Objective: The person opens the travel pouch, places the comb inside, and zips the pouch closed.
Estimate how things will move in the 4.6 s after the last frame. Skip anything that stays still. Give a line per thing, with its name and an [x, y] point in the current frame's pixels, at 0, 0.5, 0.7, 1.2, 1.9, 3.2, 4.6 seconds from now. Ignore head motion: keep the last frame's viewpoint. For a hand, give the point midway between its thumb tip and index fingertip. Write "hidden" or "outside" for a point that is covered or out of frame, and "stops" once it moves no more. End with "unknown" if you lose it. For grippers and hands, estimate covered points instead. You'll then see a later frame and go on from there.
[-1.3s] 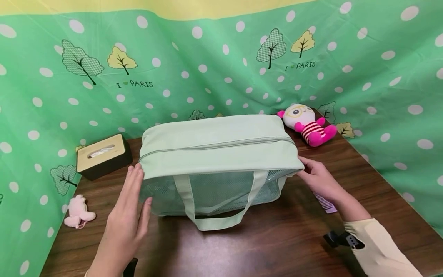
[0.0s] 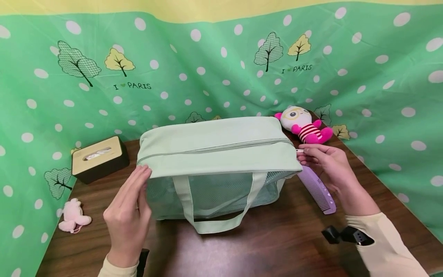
right hand: [310, 147] [312, 140] [310, 137] [293, 131] [266, 127] [212, 129] [162, 141]

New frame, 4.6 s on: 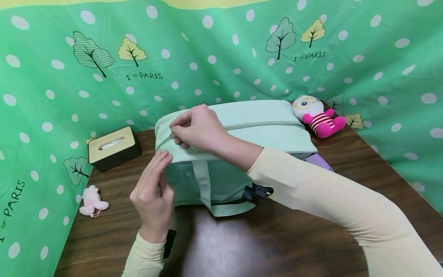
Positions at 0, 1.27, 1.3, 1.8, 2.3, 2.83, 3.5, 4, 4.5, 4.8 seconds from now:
purple comb: [319, 162] [319, 162] [319, 162] [319, 162] [319, 162] [333, 172] [334, 157] [337, 126] [304, 111] [279, 115]
right hand: [178, 130] [189, 112] [195, 108] [329, 90] [329, 149] [329, 168] [334, 157] [338, 128] [308, 118] [290, 120]

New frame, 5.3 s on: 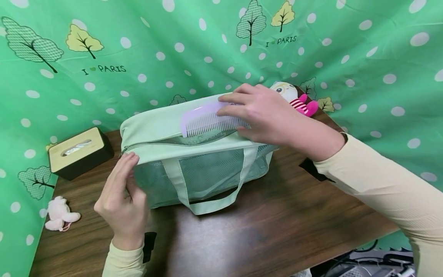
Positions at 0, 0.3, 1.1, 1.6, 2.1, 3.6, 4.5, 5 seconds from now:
purple comb: [215, 119] [212, 120] [209, 119] [203, 158] stops
right hand: [235, 119] [233, 120] [229, 119] [234, 114] [216, 112] [138, 139] [150, 129] [163, 122]

